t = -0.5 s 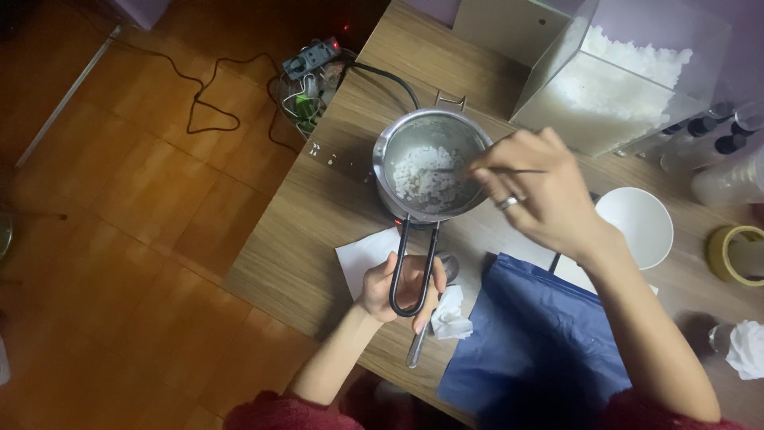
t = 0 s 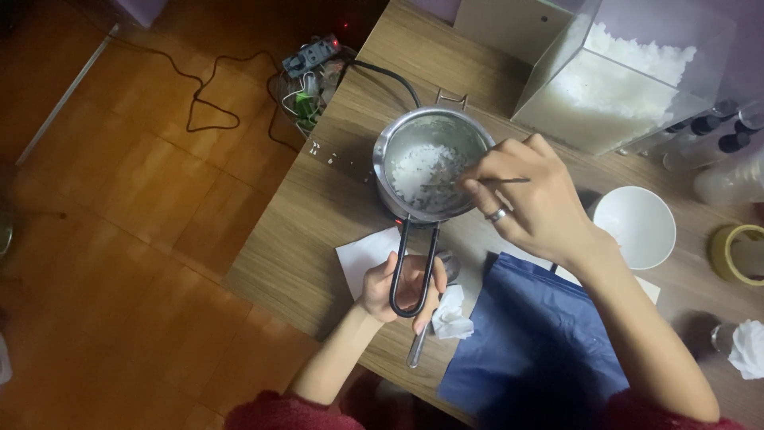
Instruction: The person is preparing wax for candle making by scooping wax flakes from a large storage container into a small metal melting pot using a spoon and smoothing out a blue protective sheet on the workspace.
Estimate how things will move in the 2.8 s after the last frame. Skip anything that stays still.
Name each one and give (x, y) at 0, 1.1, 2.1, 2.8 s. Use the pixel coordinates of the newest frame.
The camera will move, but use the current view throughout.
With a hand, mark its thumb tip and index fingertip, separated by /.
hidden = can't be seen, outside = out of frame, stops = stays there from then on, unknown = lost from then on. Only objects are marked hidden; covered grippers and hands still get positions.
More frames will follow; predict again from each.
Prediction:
thin metal stirring spoon: (473, 184) (469, 209) (521, 173) (485, 214)
left hand: (391, 252)/(445, 291) (392, 256)/(444, 293) (403, 277)/(431, 308) (411, 281)/(432, 307)
right hand: (465, 178)/(470, 190) (468, 211)/(470, 215) (493, 169)/(492, 177) (475, 214)/(479, 215)

